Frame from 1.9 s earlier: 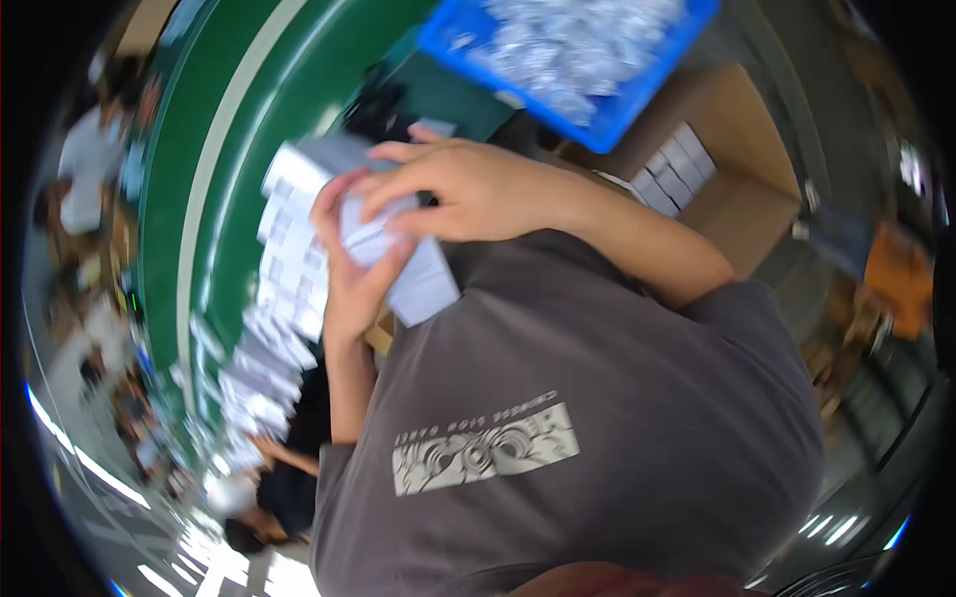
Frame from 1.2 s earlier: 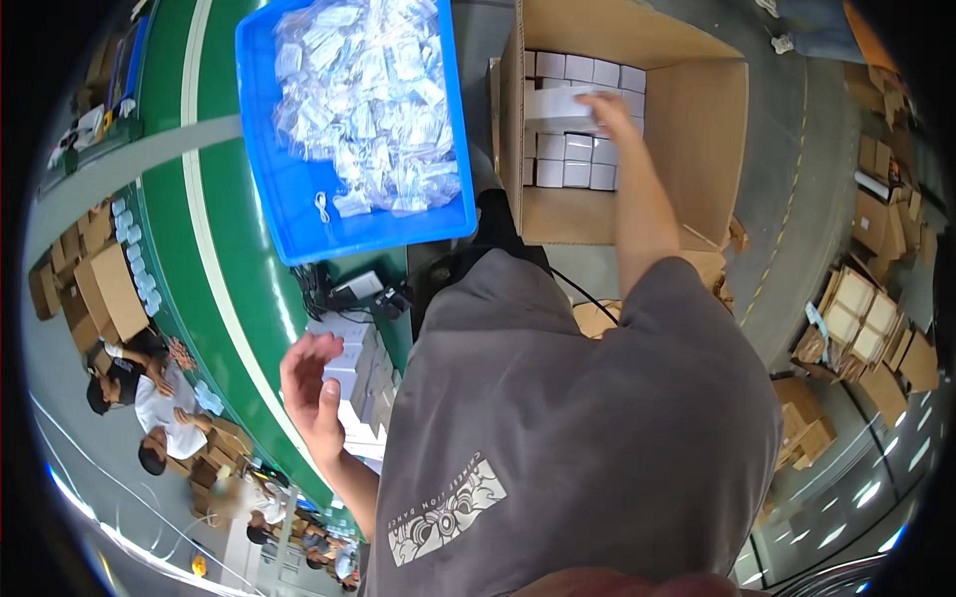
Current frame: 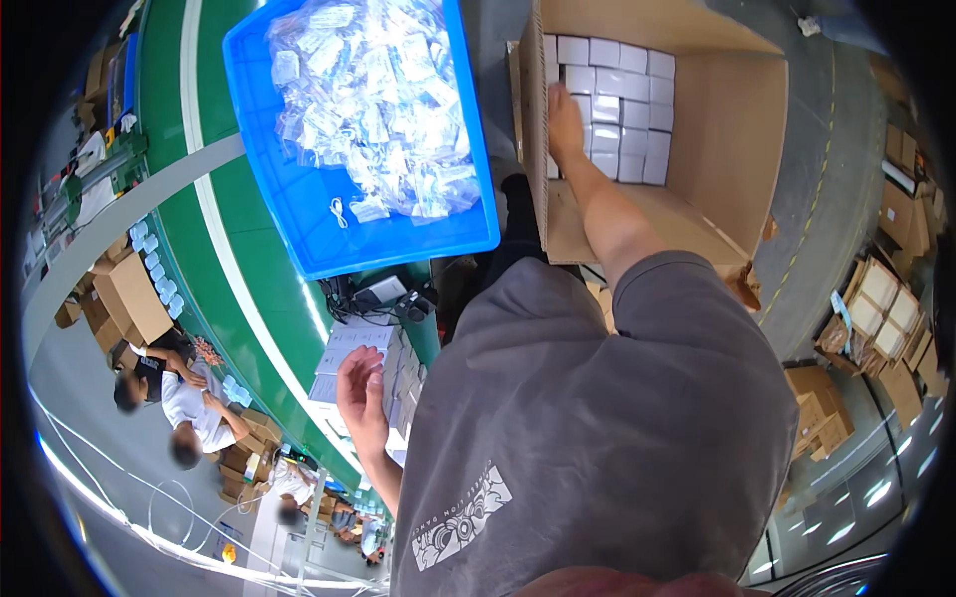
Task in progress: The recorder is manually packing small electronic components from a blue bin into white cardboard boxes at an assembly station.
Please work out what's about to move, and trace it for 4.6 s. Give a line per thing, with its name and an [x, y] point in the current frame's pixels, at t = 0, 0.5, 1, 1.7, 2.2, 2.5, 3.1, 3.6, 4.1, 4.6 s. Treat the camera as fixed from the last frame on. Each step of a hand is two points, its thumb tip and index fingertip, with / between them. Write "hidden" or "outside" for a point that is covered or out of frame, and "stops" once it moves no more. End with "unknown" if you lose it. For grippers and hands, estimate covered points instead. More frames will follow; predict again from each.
white product box: hidden hidden [392, 497] [410, 437] [406, 520] [455, 481] [422, 522] [404, 552] [383, 478] [369, 474]
bagged light blue handheld fan: hidden hidden [356, 447] [356, 447] [356, 447] [356, 447] [330, 470] [358, 502] [359, 457] [361, 412]
left hand: [374, 374]/[363, 350] [407, 375]/[396, 358] [386, 451]/[384, 445] [431, 412]/[419, 426] [434, 505]/[420, 484] [479, 469]/[474, 455] [424, 498]/[417, 485] [390, 505]/[377, 486] [344, 453]/[337, 416] [354, 442]/[345, 405]
right hand: [536, 108]/[548, 86] [582, 70]/[594, 56] [251, 280]/[251, 276] [343, 467]/[343, 466] [417, 485]/[397, 480] [371, 451]/[371, 448] [313, 495]/[320, 487] [361, 515]/[348, 499] [367, 457]/[356, 448] [416, 79]/[410, 51]

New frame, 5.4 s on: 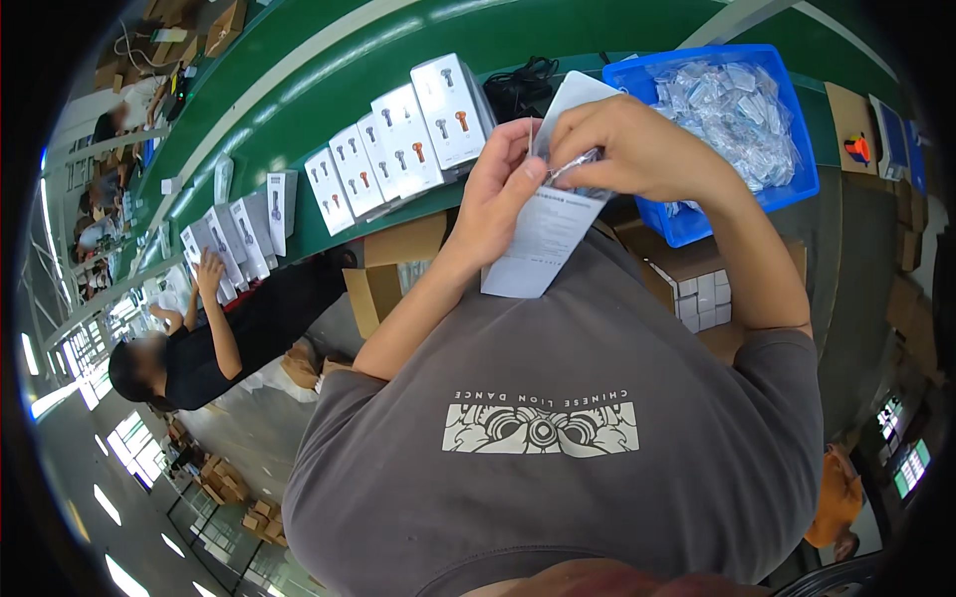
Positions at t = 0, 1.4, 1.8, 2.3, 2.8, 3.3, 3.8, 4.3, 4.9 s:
white product box: [544, 227] [487, 222] [460, 235] [366, 226] [320, 225] [312, 215] [348, 183] [354, 166] [354, 166]
white product box: [281, 209] [281, 209] [281, 209] [281, 209] [281, 209] [281, 209] [281, 209] [281, 209] [258, 200]
bagged light blue handheld fan: [223, 181] [223, 181] [223, 181] [223, 181] [223, 181] [223, 181] [223, 181] [266, 146] [223, 178]
left hand: [539, 161]/[543, 123] [516, 189]/[504, 151] [495, 190]/[452, 137] [415, 214]/[387, 147] [359, 209]/[341, 148] [340, 200]/[326, 154] [355, 128]/[357, 124] [273, 149]/[261, 152] [238, 200]/[261, 181]
right hand: [574, 181]/[554, 159] [506, 118]/[491, 107] [479, 169]/[463, 158] [390, 181]/[373, 170] [344, 182]/[323, 165] [356, 189]/[325, 171] [508, 107]/[518, 92] [557, 45]/[565, 50] [272, 172]/[229, 183]

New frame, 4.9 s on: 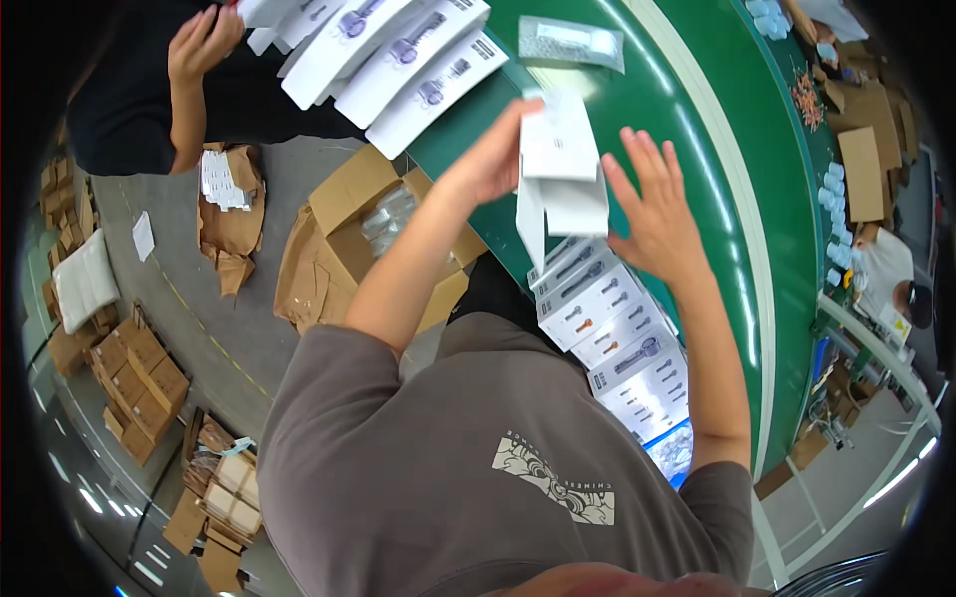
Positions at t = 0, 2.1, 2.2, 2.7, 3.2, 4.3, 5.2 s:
white product box: [563, 176] [604, 460] [623, 460] [660, 480] [644, 499] [609, 504] [605, 501]
bagged light blue handheld fan: [571, 43] [683, 451] [683, 460] [674, 446] [656, 485] hidden hidden
small bagged white cable: hidden hidden hidden hidden [644, 435] [645, 493] [628, 482]
left hand: [542, 101]/[566, 122] [626, 446]/[665, 386] [637, 449]/[676, 393] [657, 478]/[705, 441] [638, 489]/[681, 475] [617, 494]/[662, 460] [614, 495]/[648, 462]
right hand: [619, 217]/[618, 151] [670, 430]/[680, 404] [663, 436]/[672, 418] [702, 459]/[709, 452] [639, 428]/[643, 430] [638, 496]/[648, 488] [626, 492]/[619, 486]

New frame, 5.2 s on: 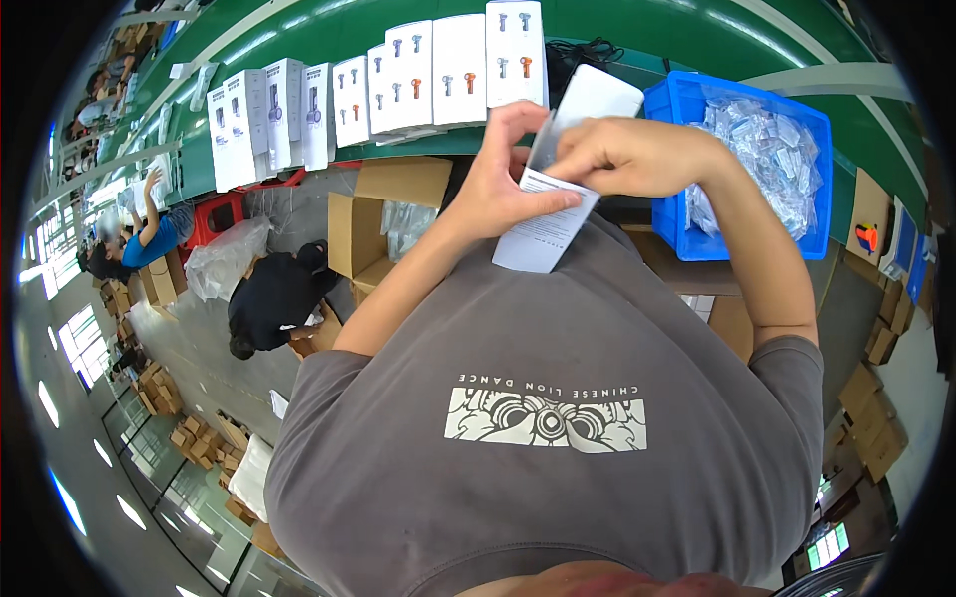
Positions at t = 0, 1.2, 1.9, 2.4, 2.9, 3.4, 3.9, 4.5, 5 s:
white product box: [547, 213] [545, 204] [534, 201] [540, 207] [545, 203] [554, 191] [549, 190] [553, 195] [544, 185]
small bagged white cable: [559, 161] hidden [531, 135] hidden hidden hidden hidden hidden hidden
left hand: [576, 200]/[545, 113] [561, 196]/[563, 140] [557, 187]/[535, 107] [568, 209]/[557, 121] [569, 199]/[574, 131] [576, 201]/[583, 145] [573, 183]/[557, 131] [584, 189]/[558, 115] [576, 180]/[556, 119]
right hand: [586, 180]/[563, 183] [570, 166]/[556, 158] [563, 163]/[549, 149] [550, 211]/[558, 201] [598, 137]/[589, 128] [597, 74]/[583, 59] [588, 126]/[572, 110] [574, 159]/[564, 135] [573, 175]/[545, 153]

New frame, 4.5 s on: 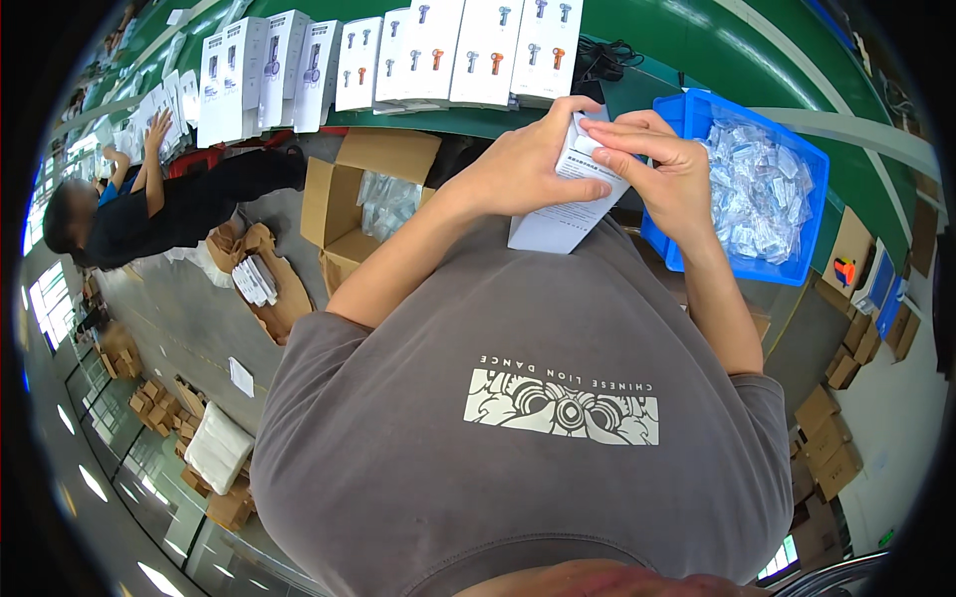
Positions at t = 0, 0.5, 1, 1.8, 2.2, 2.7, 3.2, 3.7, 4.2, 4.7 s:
white product box: [569, 191] [562, 180] [332, 76] hidden hidden hidden hidden hidden hidden hidden
white product box: hidden hidden hidden [249, 45] [189, 136] [267, 222] [238, 152] [318, 139] [521, 160] [543, 137]
bagged light blue handheld fan: hidden hidden hidden [229, 10] [229, 10] outside outside outside [546, 81] [547, 90]
left hand: [602, 190]/[585, 111] [596, 180]/[583, 115] [353, 8]/[320, 20] [253, 67]/[229, 63] [165, 156]/[181, 137] [245, 234]/[266, 217] [218, 151]/[235, 133] [255, 95]/[292, 59] [469, 30]/[486, 19] [537, 37]/[538, 29]
right hand: [598, 159]/[593, 134] [596, 175]/[571, 148] [632, 53]/[623, 41] outside [212, 90]/[201, 71] outside outside outside [572, 128]/[561, 86] [706, 187]/[714, 192]

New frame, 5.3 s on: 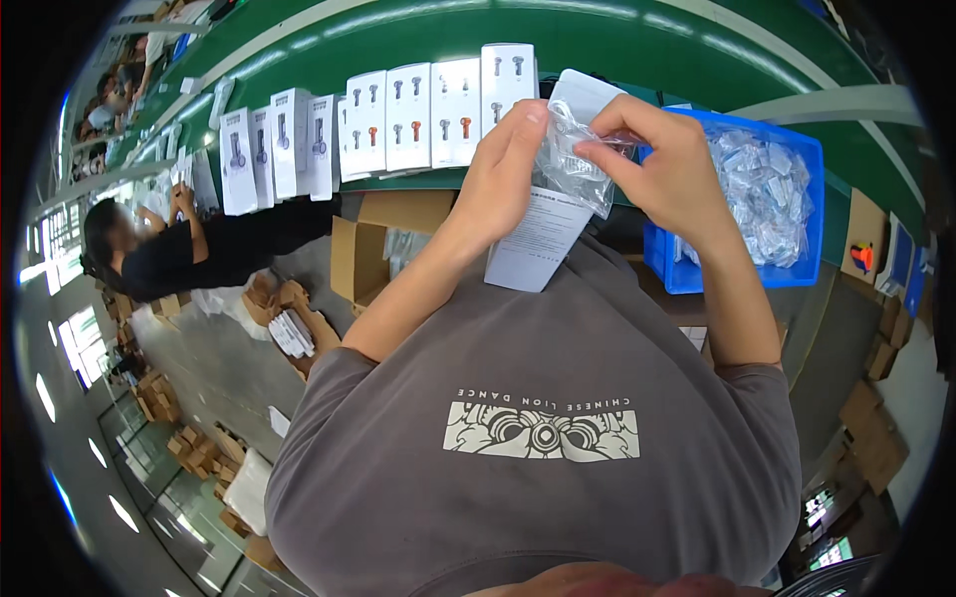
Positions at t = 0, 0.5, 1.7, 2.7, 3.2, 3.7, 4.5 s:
white product box: [541, 224] [525, 240] [520, 195] [523, 224] [528, 220] [502, 209] [344, 132]
small bagged white cable: [577, 157] [530, 184] hidden hidden hidden hidden hidden
left hand: [536, 106]/[563, 121] [491, 131]/[517, 129] [534, 186]/[542, 146] [554, 199]/[531, 135] [572, 202]/[543, 143] [533, 204]/[501, 139] [347, 100]/[328, 81]
right hand: [593, 156]/[602, 136] [546, 229]/[537, 198] [564, 91]/[553, 77] [539, 173]/[524, 154] [542, 161]/[529, 145] [536, 166]/[510, 149] [434, 67]/outside

